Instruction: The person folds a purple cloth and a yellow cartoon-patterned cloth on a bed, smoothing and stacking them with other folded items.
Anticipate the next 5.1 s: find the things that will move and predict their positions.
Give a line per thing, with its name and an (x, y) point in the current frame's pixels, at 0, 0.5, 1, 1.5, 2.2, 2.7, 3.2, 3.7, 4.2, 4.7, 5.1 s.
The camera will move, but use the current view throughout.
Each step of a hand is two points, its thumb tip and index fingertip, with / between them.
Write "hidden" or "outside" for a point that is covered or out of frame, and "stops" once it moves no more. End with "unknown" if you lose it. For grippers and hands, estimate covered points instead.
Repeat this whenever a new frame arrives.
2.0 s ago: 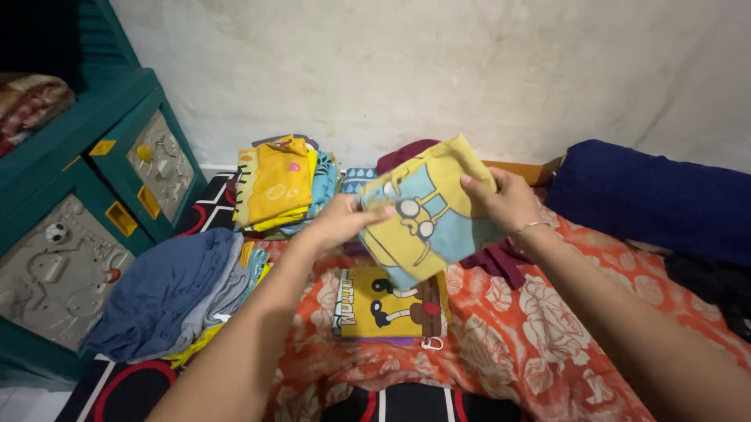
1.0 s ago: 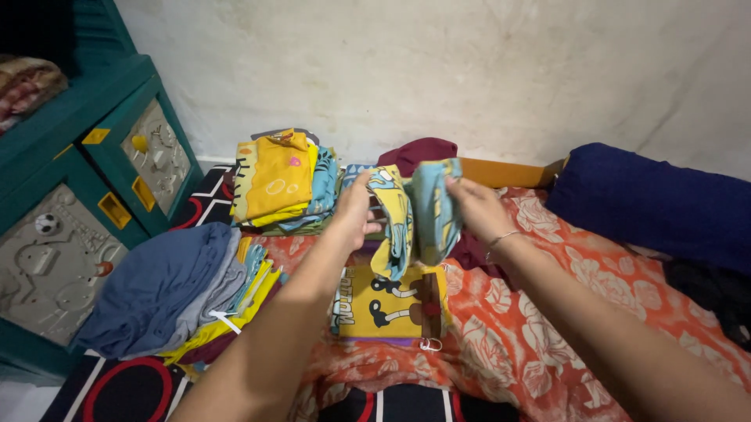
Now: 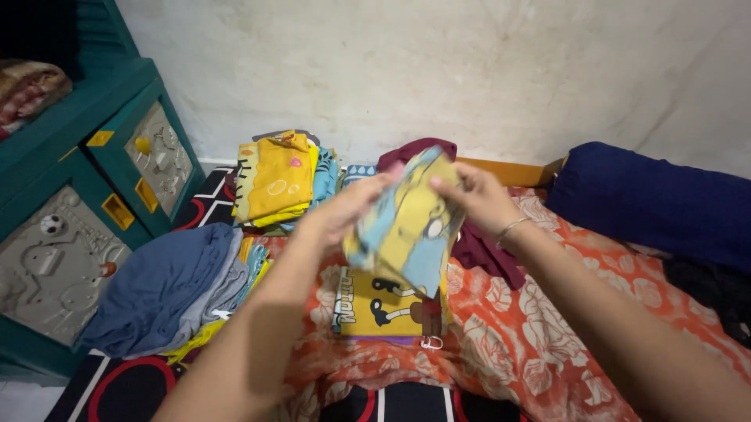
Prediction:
yellow and blue cartoon-patterned cloth: (406, 223) (422, 222) (424, 218) (423, 224) (430, 235) (419, 225) (396, 233) (408, 201) (395, 194) stops
left hand: (392, 175)/(397, 181) (406, 186)/(404, 189) (387, 169)/(403, 163) (403, 193)/(404, 176) (420, 184)/(417, 195) (395, 202)/(378, 169) (391, 213)/(386, 159) (363, 222)/(355, 218) (342, 166)/(346, 176) (346, 168)/(345, 184) (335, 165)/(340, 185)
right hand: (425, 197)/(429, 193) (436, 194)/(477, 159) (432, 183)/(426, 185) (441, 192)/(426, 167) (433, 199)/(436, 195) (433, 181)/(452, 136) (398, 237)/(392, 158) (425, 166)/(436, 167) (431, 158)/(430, 173) (432, 162)/(434, 168) (434, 162)/(439, 171)

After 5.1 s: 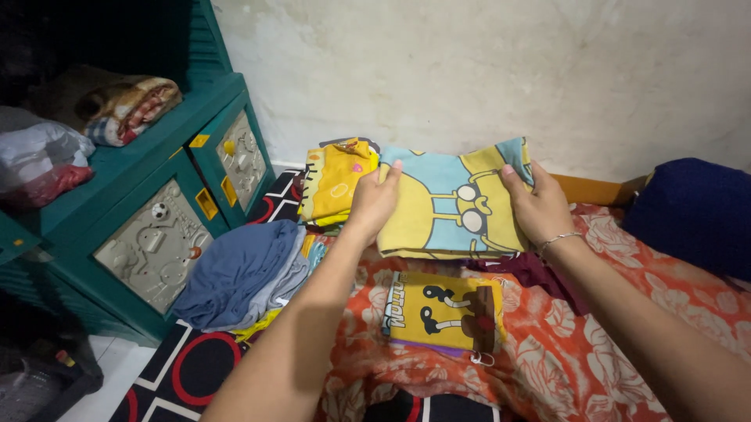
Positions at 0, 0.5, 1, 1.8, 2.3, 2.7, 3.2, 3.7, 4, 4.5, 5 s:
yellow and blue cartoon-patterned cloth: (452, 200) (455, 200) (464, 203) (452, 246) (446, 291) (437, 303) stops
left hand: (396, 168)/(399, 188) (389, 167)/(395, 182) (406, 166)/(409, 189) (397, 212)/(398, 220) (407, 267)/(401, 260) (433, 280)/(426, 264) (429, 300)/(427, 276) (434, 306)/(431, 282) (420, 306)/(418, 283) (426, 300)/(422, 275) (425, 292)/(421, 273)
right hand: (496, 169)/(501, 178) (515, 161)/(510, 183) (537, 162)/(522, 181) (509, 216)/(503, 228) (493, 271)/(490, 278) (438, 280)/(435, 260) (437, 303)/(435, 282) (431, 309)/(427, 292) (459, 296)/(460, 277) (448, 305)/(448, 285) (441, 300)/(437, 279)

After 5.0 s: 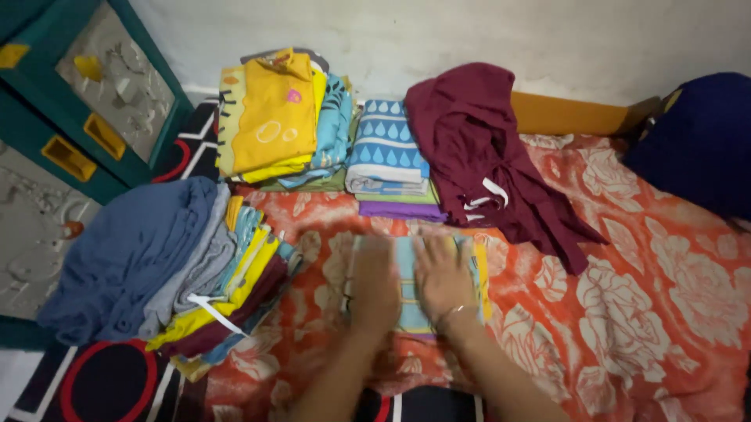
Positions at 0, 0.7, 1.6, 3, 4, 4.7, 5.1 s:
yellow and blue cartoon-patterned cloth: (412, 282) (412, 282) (412, 282) (419, 270) (452, 181) (423, 223) (442, 246)
left hand: (397, 263)/(392, 239) (389, 272)/(392, 247) (385, 273)/(369, 254) (405, 235)/(397, 235) (346, 146)/(340, 156) (468, 221)/(423, 189) (397, 243)/(392, 177)
right hand: (417, 267)/(411, 241) (434, 272)/(434, 245) (412, 280)/(411, 253) (397, 238)/(402, 250) (524, 147)/(513, 148) (449, 247)/(507, 105) (461, 215)/(469, 177)

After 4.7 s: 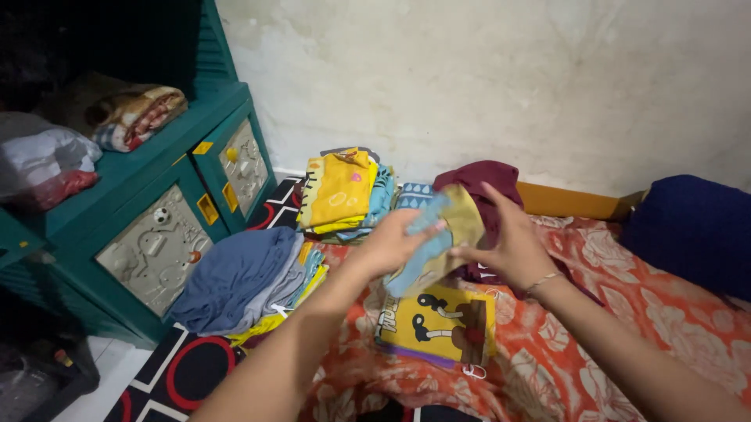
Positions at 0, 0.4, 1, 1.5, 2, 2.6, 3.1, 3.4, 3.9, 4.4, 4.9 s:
yellow and blue cartoon-patterned cloth: (434, 241) (447, 262) (430, 261) (446, 217) (422, 253) (436, 258) (435, 265) (451, 243) (445, 269) (441, 263) (429, 275)
left hand: (455, 235)/(436, 225) (420, 255)/(418, 220) (444, 217)/(440, 182) (399, 185)/(406, 189) (455, 234)/(442, 250) (429, 243)/(425, 209) (448, 240)/(451, 198) (429, 249)/(424, 242) (419, 264)/(420, 251) (425, 262)/(417, 241) (436, 258)/(440, 241)
right hand: (450, 260)/(481, 183) (460, 245)/(466, 224) (444, 231)/(445, 220) (493, 184)/(491, 185) (442, 250)/(451, 198) (463, 234)/(466, 215) (454, 232)/(452, 221) (473, 217)/(483, 205) (476, 245)/(473, 236) (460, 242)/(471, 234) (462, 266)/(454, 239)

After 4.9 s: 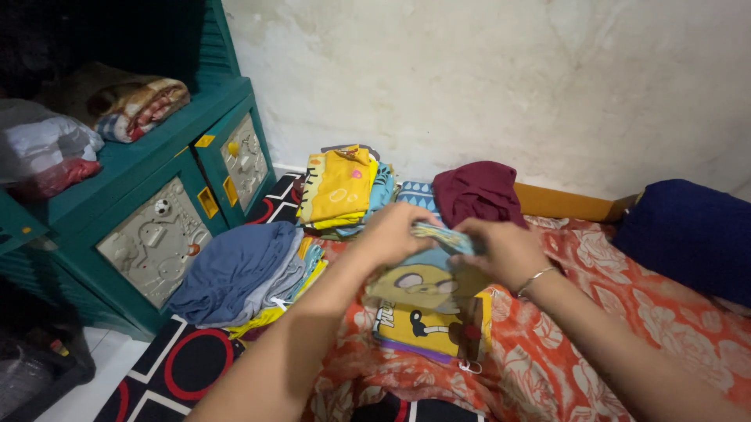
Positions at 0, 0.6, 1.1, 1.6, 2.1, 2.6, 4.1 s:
yellow and blue cartoon-patterned cloth: (429, 270) (460, 246) (427, 280) (435, 269) (451, 269) (434, 269) (449, 263)
left hand: (437, 252)/(441, 236) (440, 261)/(442, 228) (430, 267)/(447, 233) (440, 257)/(450, 194) (428, 255)/(443, 188) (442, 260)/(455, 194) (419, 252)/(435, 196)
right hand: (462, 261)/(454, 235) (473, 224)/(476, 212) (456, 265)/(456, 256) (446, 254)/(452, 239) (479, 250)/(480, 231) (448, 254)/(454, 241) (473, 250)/(470, 226)

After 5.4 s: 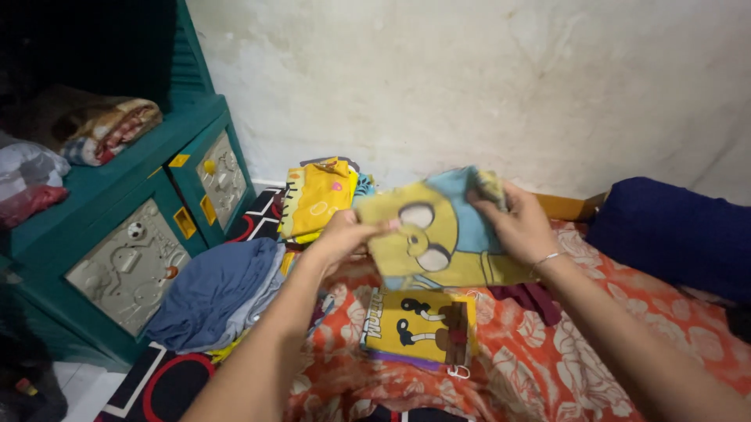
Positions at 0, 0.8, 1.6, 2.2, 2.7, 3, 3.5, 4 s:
yellow and blue cartoon-patterned cloth: (439, 232) (423, 321) (418, 322) (418, 322) (419, 326) (419, 321) (433, 337) (432, 337)
left hand: (397, 221)/(386, 223) (385, 304)/(379, 299) (406, 311)/(405, 289) (405, 317)/(405, 295) (400, 308)/(371, 292) (407, 319)/(387, 300) (388, 312)/(378, 302) (425, 333)/(421, 307)
right hand: (472, 207)/(476, 192) (449, 306)/(462, 301) (428, 319)/(427, 298) (428, 323)/(436, 300) (439, 324)/(460, 348) (424, 316)/(445, 325) (469, 342)/(515, 331) (433, 332)/(443, 311)

